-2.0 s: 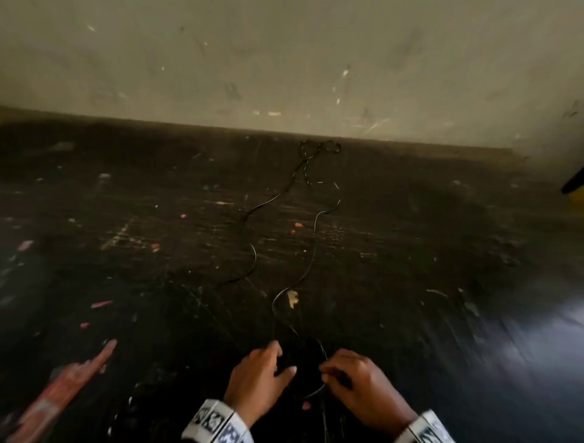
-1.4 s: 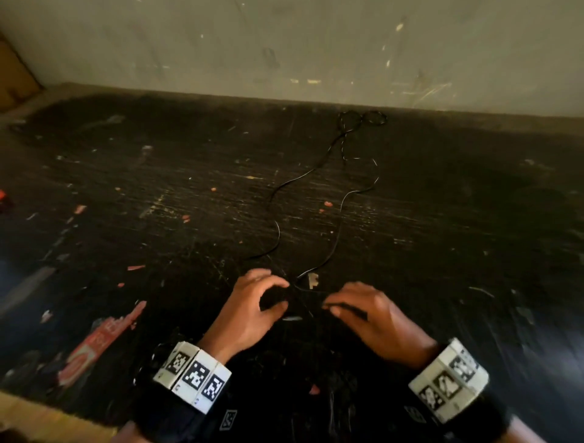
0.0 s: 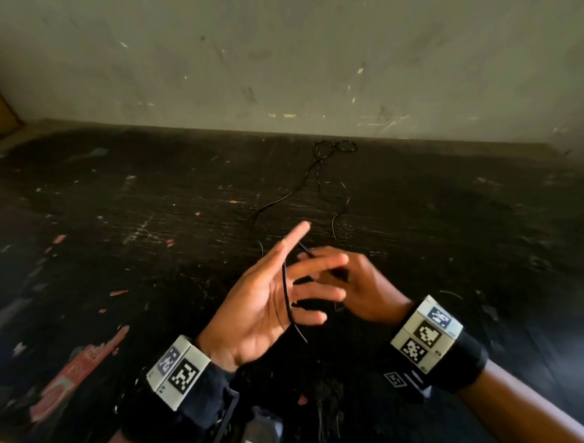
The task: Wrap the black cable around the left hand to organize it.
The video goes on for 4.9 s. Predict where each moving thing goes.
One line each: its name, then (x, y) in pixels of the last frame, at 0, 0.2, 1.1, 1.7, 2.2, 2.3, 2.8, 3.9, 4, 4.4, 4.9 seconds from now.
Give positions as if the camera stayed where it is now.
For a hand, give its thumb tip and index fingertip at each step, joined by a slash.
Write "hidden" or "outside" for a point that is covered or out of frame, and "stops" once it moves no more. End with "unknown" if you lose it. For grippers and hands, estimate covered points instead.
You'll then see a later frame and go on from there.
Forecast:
black cable: (315, 210) (311, 214) (314, 241) (294, 230) (278, 235) (283, 247) (294, 269) (279, 266) (279, 277) (261, 260) (234, 210)
left hand: (284, 242)/(310, 220) (259, 227)/(268, 201) (297, 281)/(308, 255) (278, 223)/(308, 199) (271, 209)/(277, 185) (285, 230)/(290, 203) (298, 254)/(329, 237) (285, 241)/(302, 219) (289, 251)/(306, 226) (262, 222)/(301, 199) (223, 162)/(227, 135)
right hand: (314, 273)/(300, 260) (301, 308)/(285, 297) (331, 265)/(336, 259) (324, 236)/(329, 251) (296, 291)/(295, 293) (308, 280)/(307, 277) (321, 202)/(327, 202) (301, 240)/(304, 236) (304, 215)/(315, 210) (291, 204)/(309, 220) (254, 286)/(249, 281)

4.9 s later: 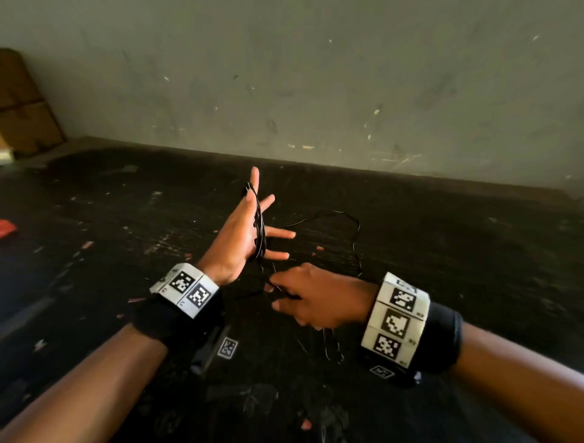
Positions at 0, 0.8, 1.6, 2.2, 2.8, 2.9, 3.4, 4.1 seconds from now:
black cable: (260, 228) (280, 274) (275, 239) (283, 264) (268, 201) (270, 210) (283, 259) (268, 184)
left hand: (255, 186)/(259, 163) (289, 241)/(319, 222) (286, 210)/(290, 183) (295, 231)/(325, 214) (267, 158)/(273, 140) (271, 171)/(277, 152) (298, 225)/(329, 236) (261, 140)/(278, 122)
right hand: (272, 300)/(266, 294) (315, 217)/(323, 229) (301, 259)/(295, 260) (329, 201)/(336, 211) (274, 265)/(265, 260) (278, 260)/(272, 258) (320, 192)/(333, 191) (271, 254)/(262, 250)

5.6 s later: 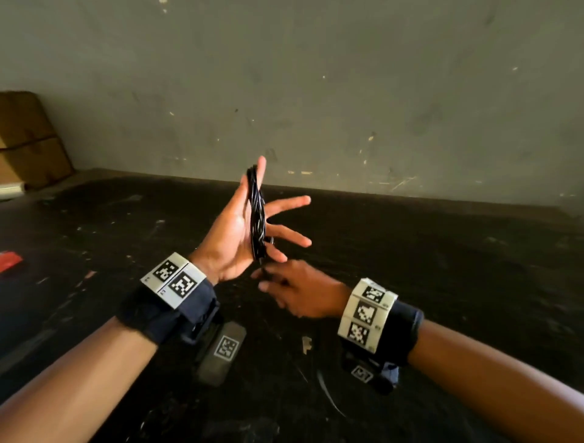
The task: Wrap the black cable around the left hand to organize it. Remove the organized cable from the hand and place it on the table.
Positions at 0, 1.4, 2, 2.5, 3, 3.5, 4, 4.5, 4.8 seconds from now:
black cable: (257, 215) (263, 278) (248, 229) (246, 236) (266, 261) (272, 298) (270, 314) (273, 310) (233, 319)
left hand: (252, 175)/(274, 155) (269, 249)/(293, 227) (239, 189)/(267, 171) (227, 201)/(236, 184) (254, 232)/(274, 225) (270, 254)/(293, 267) (277, 268)/(291, 281) (257, 264)/(274, 280) (227, 267)/(237, 285)
right hand: (264, 280)/(258, 279) (285, 208)/(296, 208) (273, 258)/(265, 262) (261, 280)/(262, 286) (268, 299)/(273, 282) (267, 308)/(269, 288) (261, 303)/(271, 296) (267, 262)/(271, 278) (232, 296)/(237, 282)

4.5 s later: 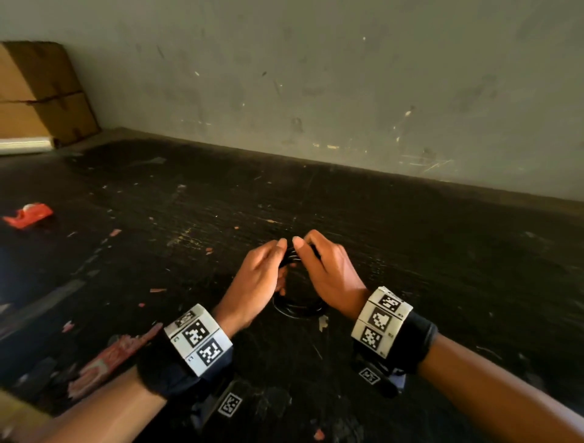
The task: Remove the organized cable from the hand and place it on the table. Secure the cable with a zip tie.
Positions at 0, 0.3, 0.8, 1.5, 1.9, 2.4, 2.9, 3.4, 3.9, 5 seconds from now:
black cable: (298, 288) (256, 293) (171, 312) (82, 358) (112, 357) (169, 364) (263, 360) (288, 332) (286, 304) (285, 308)
black tie strip: hidden hidden hidden hidden hidden (200, 313) (277, 308) (298, 280) (318, 256) (289, 253)
left hand: (285, 239)/(302, 257) (253, 240)/(262, 258) (168, 268)/(170, 284) (88, 312)/(72, 338) (121, 314)/(109, 332) (196, 311)/(178, 335) (274, 306)/(267, 330) (287, 278)/(295, 291) (281, 248)/(274, 279) (279, 251)/(283, 263)
right hand: (296, 238)/(298, 255) (257, 270)/(262, 255) (173, 280)/(184, 273) (142, 356)/(154, 355) (169, 373)/(178, 367) (205, 322)/(202, 320) (277, 318)/(278, 321) (316, 283)/(310, 256) (326, 256)/(336, 249) (293, 282)/(286, 274)

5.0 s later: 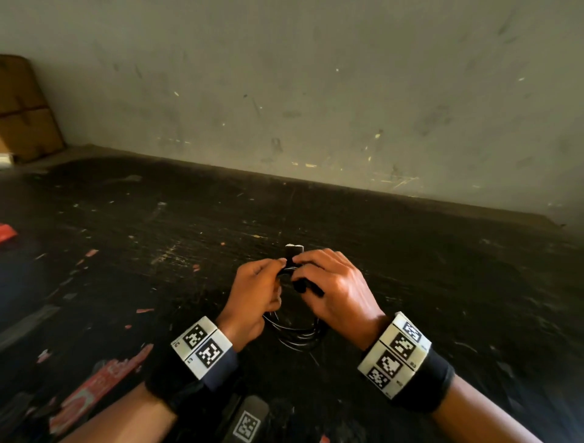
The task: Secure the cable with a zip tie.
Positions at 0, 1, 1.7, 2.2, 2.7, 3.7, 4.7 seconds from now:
black cable: (294, 312) (308, 314) (306, 289) (296, 293) (293, 304) (88, 410) (131, 398)
black tie strip: (296, 260) (311, 268) (335, 255) (329, 280) (262, 331) outside outside
left hand: (284, 259)/(290, 270) (298, 260)/(302, 280) (291, 282)/(297, 280) (282, 254)/(286, 273) (279, 294)/(286, 296) (74, 365)/(83, 376) (158, 341)/(157, 357)
right hand: (300, 287)/(293, 279) (309, 270)/(307, 264) (331, 255)/(331, 239) (331, 282)/(327, 267) (307, 286)/(305, 291) (150, 424)/(151, 408) (180, 365)/(177, 352)

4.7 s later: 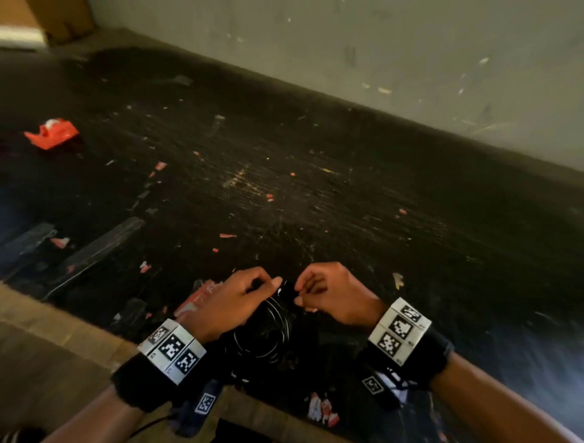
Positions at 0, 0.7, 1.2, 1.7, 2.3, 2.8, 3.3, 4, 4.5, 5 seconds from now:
black cable: (261, 329) (303, 322) (320, 325) (351, 307) (419, 318) (419, 293) (422, 294) (436, 290) (443, 300) (455, 303)
black tie strip: (245, 372) (281, 361) (303, 373) (337, 359) (403, 364) (417, 340) (431, 343) (459, 334) (455, 337) (462, 351)
black tie strip: (289, 291) (330, 287) (344, 291) (385, 279) (459, 287) (543, 285) (430, 252) (422, 237) (438, 244) (451, 250)
left hand: (280, 279)/(277, 293) (326, 278)/(326, 292) (337, 278)/(338, 288) (364, 256)/(364, 266) (431, 263)/(437, 278) (418, 236)/(418, 253) (415, 232)/(415, 234) (426, 242)/(425, 242) (437, 247)/(434, 257) (439, 257)/(445, 269)
right hand: (296, 303)/(296, 291) (337, 289)/(330, 284) (355, 295)/(347, 293) (398, 294)/(394, 293) (465, 307)/(448, 274) (534, 297)/(522, 279) (428, 276)/(422, 270) (442, 273)/(433, 266) (458, 279)/(451, 279) (460, 259)/(459, 250)

